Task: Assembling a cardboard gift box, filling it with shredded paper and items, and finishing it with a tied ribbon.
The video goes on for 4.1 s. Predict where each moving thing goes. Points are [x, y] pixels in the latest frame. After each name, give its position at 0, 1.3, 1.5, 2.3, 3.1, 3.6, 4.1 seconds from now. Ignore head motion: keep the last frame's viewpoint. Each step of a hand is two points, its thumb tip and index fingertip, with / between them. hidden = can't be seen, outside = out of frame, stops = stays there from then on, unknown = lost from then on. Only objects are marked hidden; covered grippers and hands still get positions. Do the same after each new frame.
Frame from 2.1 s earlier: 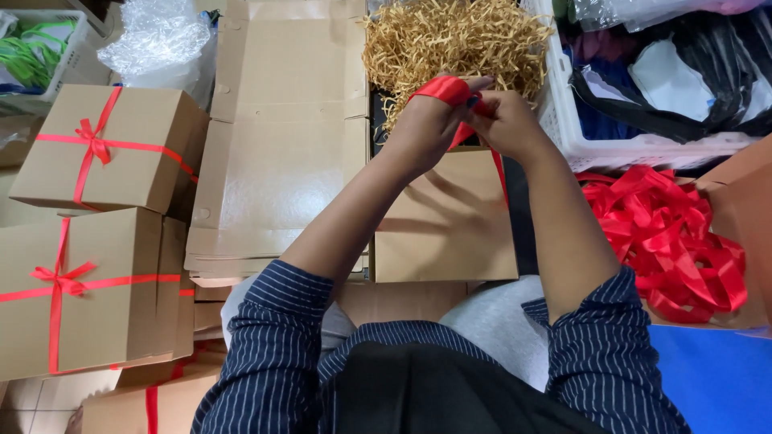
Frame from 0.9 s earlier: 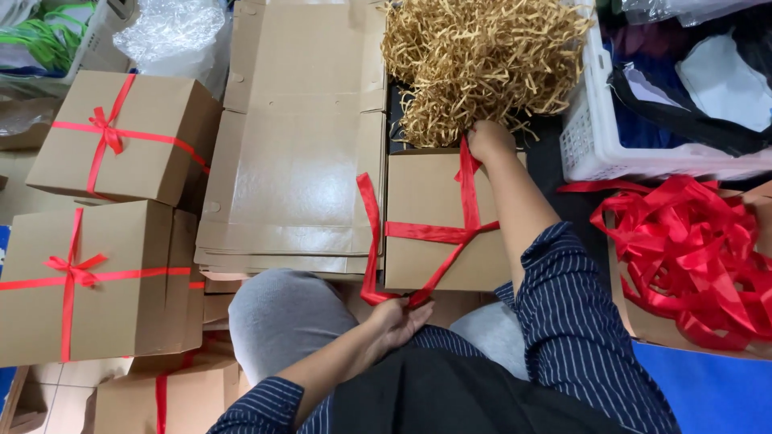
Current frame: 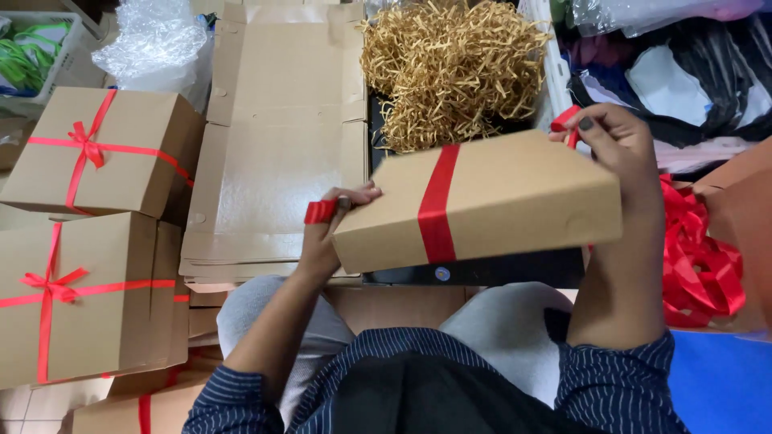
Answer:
square brown cardboard gift box: [476, 199] [438, 218] stops
red satin ribbon: [435, 205] [439, 178] [428, 211] [438, 177] [439, 180] [431, 212] [430, 212]
left hand: [355, 205]/[366, 204] [431, 202]/[436, 191] [437, 206]/[442, 197] [438, 165]/[441, 179] [431, 172]/[443, 169] [410, 222]/[414, 220] [411, 224]/[414, 222]
right hand: [577, 117]/[569, 125] [451, 158]/[445, 116] [400, 166]/[380, 130] [463, 181]/[456, 175] [458, 173]/[462, 178] [467, 183]/[476, 160] [455, 209]/[452, 206]

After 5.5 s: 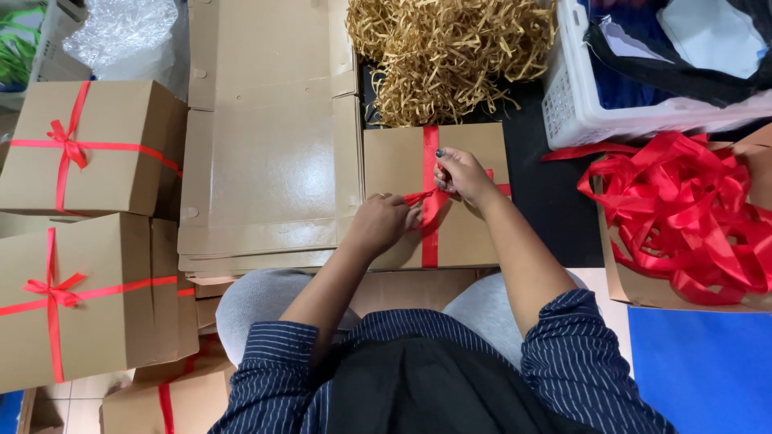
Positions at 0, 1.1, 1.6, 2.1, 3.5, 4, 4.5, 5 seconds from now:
left hand: [413, 217]/[406, 221] [422, 167]/[429, 164] [427, 172]/[419, 167] [436, 179]/[439, 169] [435, 196]/[434, 186] [431, 211]/[435, 195] [413, 204]/[419, 198] [380, 211]/[362, 187]
right hand: [435, 153]/[435, 168] [439, 175]/[433, 171] [435, 183]/[437, 166] [431, 179]/[438, 158] [439, 180]/[433, 171] [444, 173]/[451, 161] [459, 163]/[468, 159] [503, 144]/[513, 137]

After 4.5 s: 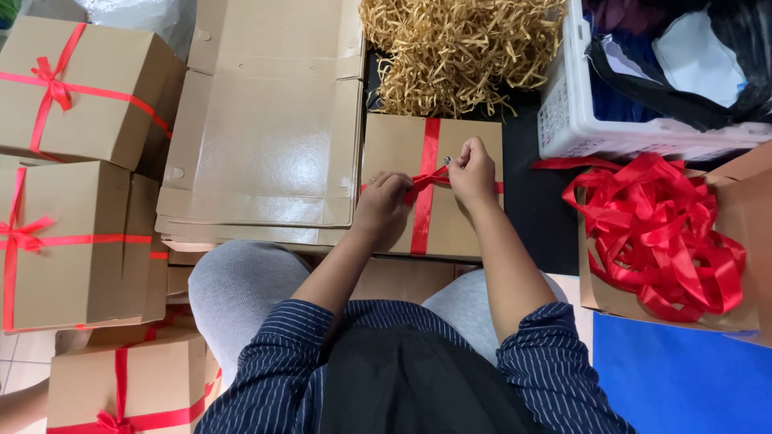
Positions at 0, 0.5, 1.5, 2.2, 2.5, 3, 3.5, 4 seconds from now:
square brown cardboard gift box: [432, 187] [433, 187] [374, 212] outside outside outside [78, 419] outside
red satin ribbon: [427, 181] [427, 184] [371, 215] outside outside outside [72, 429] outside
left hand: [405, 194]/[412, 188] [373, 197]/[357, 171] [306, 278]/[280, 246] outside outside outside outside outside
right hand: [454, 162]/[463, 158] [498, 148]/[508, 143] [452, 204]/[459, 177] [139, 397]/[134, 355] [149, 375]/[152, 333] [124, 405]/[158, 366] [129, 386]/[175, 341] [131, 372]/[155, 353]

